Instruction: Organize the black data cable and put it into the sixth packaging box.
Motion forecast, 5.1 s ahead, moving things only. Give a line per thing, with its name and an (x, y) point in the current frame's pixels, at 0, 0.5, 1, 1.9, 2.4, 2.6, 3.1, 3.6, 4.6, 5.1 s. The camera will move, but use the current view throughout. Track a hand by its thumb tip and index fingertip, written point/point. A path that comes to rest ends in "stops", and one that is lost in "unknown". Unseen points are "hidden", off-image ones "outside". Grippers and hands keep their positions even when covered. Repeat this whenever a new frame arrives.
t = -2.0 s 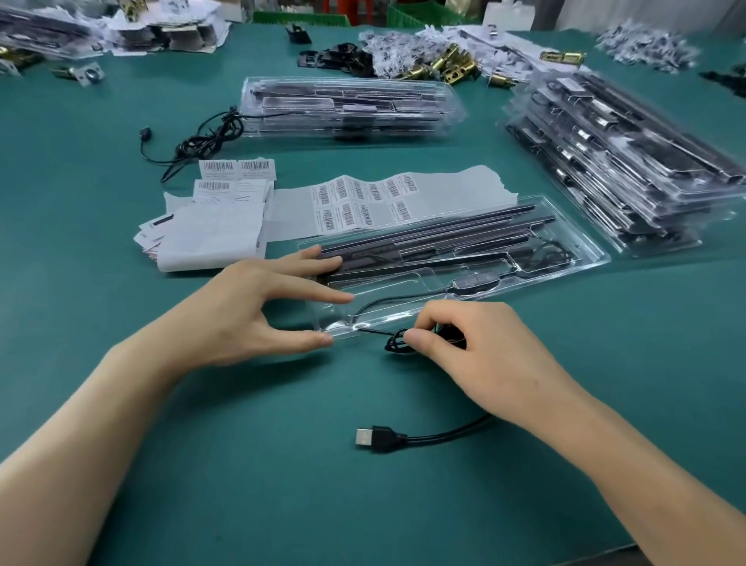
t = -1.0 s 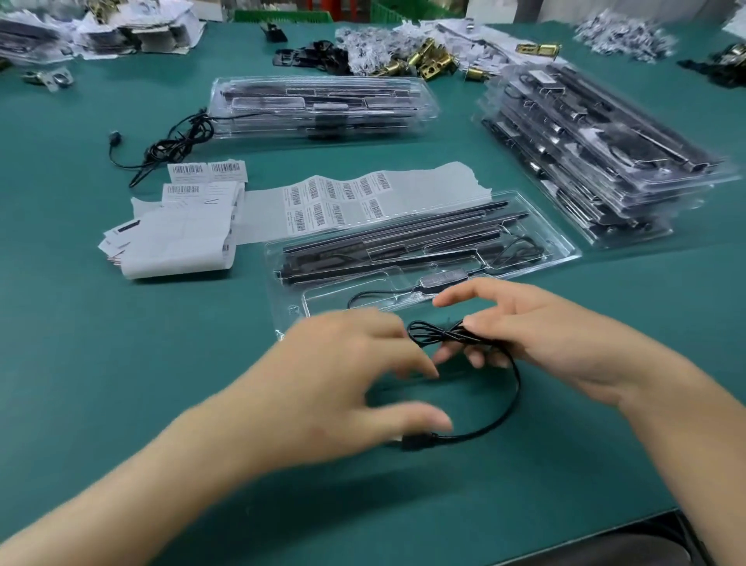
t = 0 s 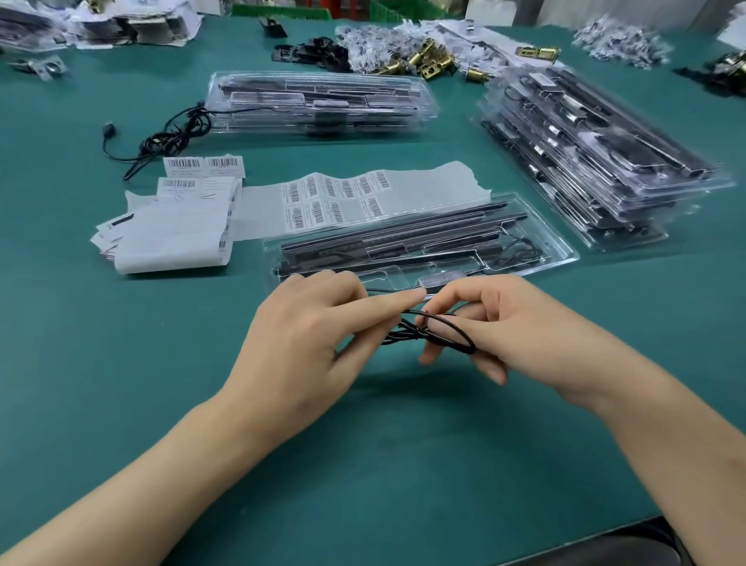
black USB data cable: (420, 330) (423, 334) (413, 334) (387, 327) (395, 312) (396, 308) (383, 310) (380, 331) (392, 328) (402, 333)
left hand: (389, 309)/(420, 285) (401, 316)/(411, 301) (409, 334)/(375, 332) (399, 332)/(376, 314) (346, 324)/(358, 283) (376, 360)/(385, 296) (387, 321)/(385, 277) (381, 332)/(344, 313) (398, 331)/(402, 337) (396, 327)/(400, 332)
right hand: (426, 313)/(423, 325) (434, 286)/(405, 324) (448, 297)/(418, 318) (407, 311)/(430, 359) (420, 295)/(447, 343) (418, 291)/(439, 342) (408, 301)/(414, 352) (386, 346)/(391, 343) (397, 337)/(411, 324) (426, 310)/(415, 343)

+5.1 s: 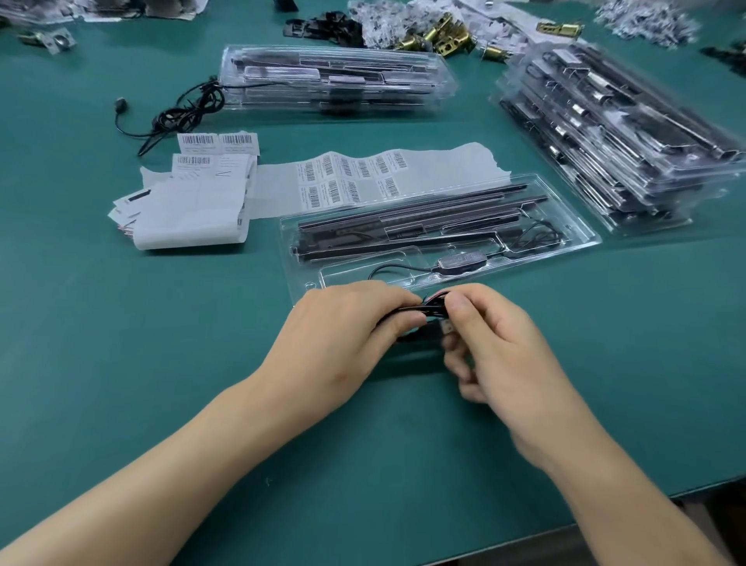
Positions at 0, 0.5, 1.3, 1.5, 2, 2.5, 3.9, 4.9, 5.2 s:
black USB data cable: (424, 312) (429, 307) (424, 301) (431, 286) (434, 275) (435, 305) (386, 298) (386, 307) (391, 303)
left hand: (419, 305)/(421, 311) (429, 348)/(405, 306) (418, 310)/(385, 315) (415, 299)/(386, 312) (413, 293)/(383, 304) (389, 325)/(382, 271) (368, 274)/(357, 281) (374, 274)/(361, 279) (377, 281)/(367, 279)
right hand: (449, 289)/(437, 321) (446, 291)/(432, 305) (436, 291)/(417, 336) (421, 290)/(408, 319) (418, 276)/(406, 312) (446, 278)/(437, 323) (394, 275)/(386, 310) (389, 284)/(400, 305) (391, 277)/(408, 302)

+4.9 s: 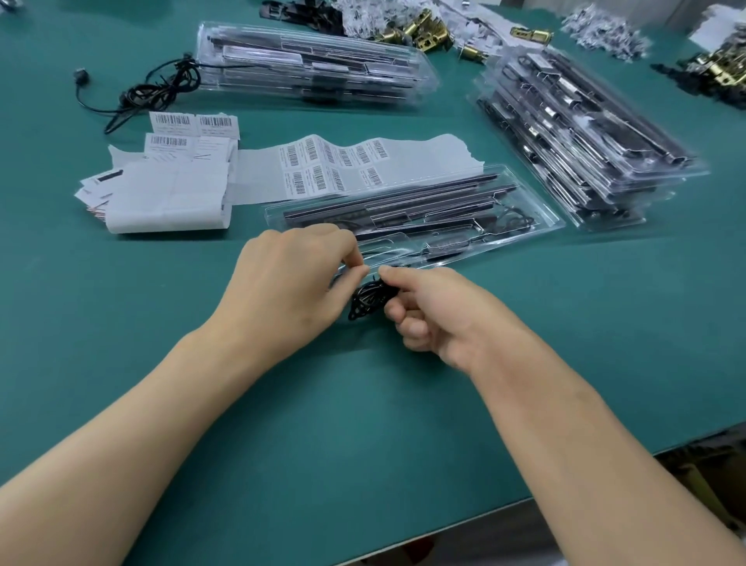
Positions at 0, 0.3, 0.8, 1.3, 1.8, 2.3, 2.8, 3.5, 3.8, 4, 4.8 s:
left hand: (366, 261)/(352, 267) (369, 269)/(358, 267) (363, 262)/(356, 266) (361, 264)/(357, 267) (360, 266)/(360, 266) (357, 265)/(356, 265) (359, 268)/(358, 267) (361, 265)/(360, 267) (360, 264)/(358, 266) (362, 262)/(359, 268) (363, 280)/(359, 275)
right hand: (378, 272)/(390, 292) (380, 266)/(398, 290) (385, 270)/(382, 296) (383, 276)/(382, 294) (379, 278)/(381, 290) (376, 276)/(375, 289) (376, 277)/(381, 285) (388, 278)/(404, 277) (386, 278)/(401, 282) (387, 279)/(391, 279) (379, 283)/(380, 295)

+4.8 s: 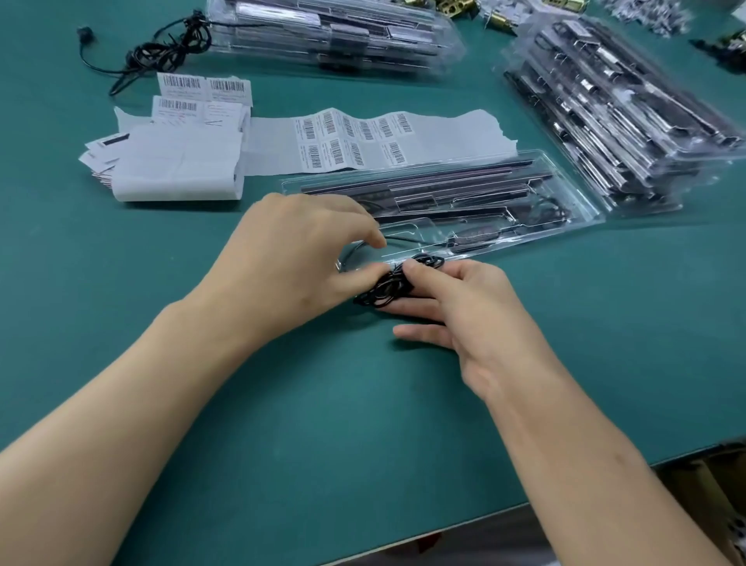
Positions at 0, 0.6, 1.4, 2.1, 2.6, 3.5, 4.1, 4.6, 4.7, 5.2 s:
black USB data cable: (393, 284) (397, 280) (403, 277) (391, 282) (393, 278) (400, 283) (403, 282) (406, 273) stops
left hand: (386, 258)/(381, 253) (381, 244)/(371, 253) (388, 248)/(381, 257) (392, 252)/(382, 262) (387, 250)/(380, 259) (393, 254)/(382, 267) (397, 266)/(386, 271) (414, 295)/(401, 258) (408, 289)/(399, 258) (403, 276)/(404, 255)
right hand: (401, 263)/(401, 276) (400, 258)/(418, 265) (418, 249)/(423, 260) (398, 263)/(431, 261) (395, 269)/(433, 262) (388, 286)/(433, 264) (400, 279)/(438, 263) (459, 270)/(471, 243) (469, 270)/(458, 262) (425, 293)/(426, 281)

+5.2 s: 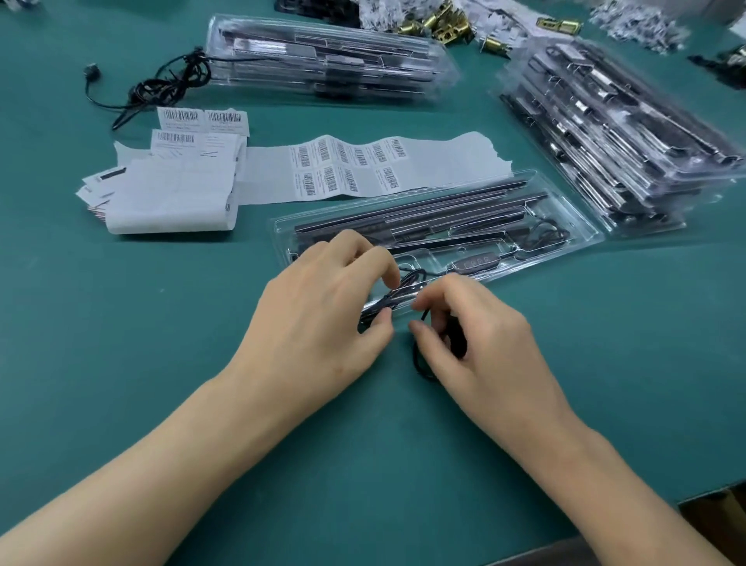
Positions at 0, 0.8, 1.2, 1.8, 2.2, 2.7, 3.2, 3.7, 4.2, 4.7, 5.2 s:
black USB data cable: (399, 298) (390, 293) (393, 287) (399, 292) (412, 295) (416, 291) (418, 287) (417, 290) (416, 292) (410, 293) (407, 295)
left hand: (392, 307)/(394, 285) (361, 313)/(352, 313) (362, 308)/(349, 310) (361, 315)/(351, 316) (398, 312)/(394, 289) (401, 285)/(389, 297) (398, 276)/(387, 292) (401, 287)/(391, 300) (402, 288)/(393, 299) (405, 295)/(397, 304) (403, 296)/(402, 282)
right hand: (416, 323)/(417, 311) (427, 339)/(384, 307) (406, 368)/(376, 312) (437, 352)/(427, 300) (469, 294)/(440, 315) (411, 296)/(413, 328) (420, 293)/(421, 318) (425, 302)/(415, 314) (420, 300)/(427, 322) (410, 301)/(408, 318) (415, 305)/(407, 320)

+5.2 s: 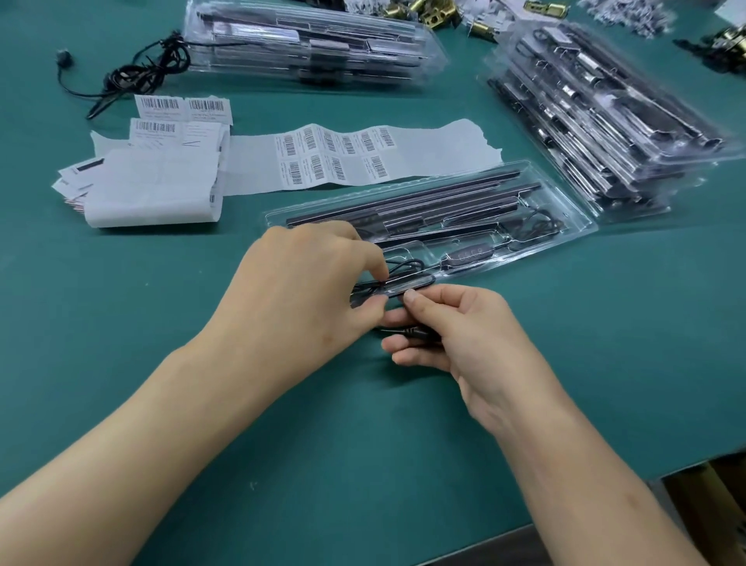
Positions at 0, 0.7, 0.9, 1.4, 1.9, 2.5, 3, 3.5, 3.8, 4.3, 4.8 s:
left hand: (392, 284)/(391, 270) (387, 279)/(380, 288) (386, 280)/(380, 289) (384, 283)/(377, 294) (386, 284)/(382, 293) (383, 285)/(376, 296) (384, 283)/(376, 291) (382, 284)/(376, 289) (384, 283)/(377, 289) (386, 285)/(380, 292) (384, 289)/(379, 298)
right hand: (405, 294)/(397, 308) (396, 289)/(393, 308) (396, 288)/(394, 310) (397, 292)/(397, 309) (430, 306)/(444, 287) (424, 295)/(442, 282) (419, 291)/(438, 284) (418, 291)/(437, 287) (417, 287)/(439, 289) (427, 281)/(436, 283) (388, 302)/(449, 292)

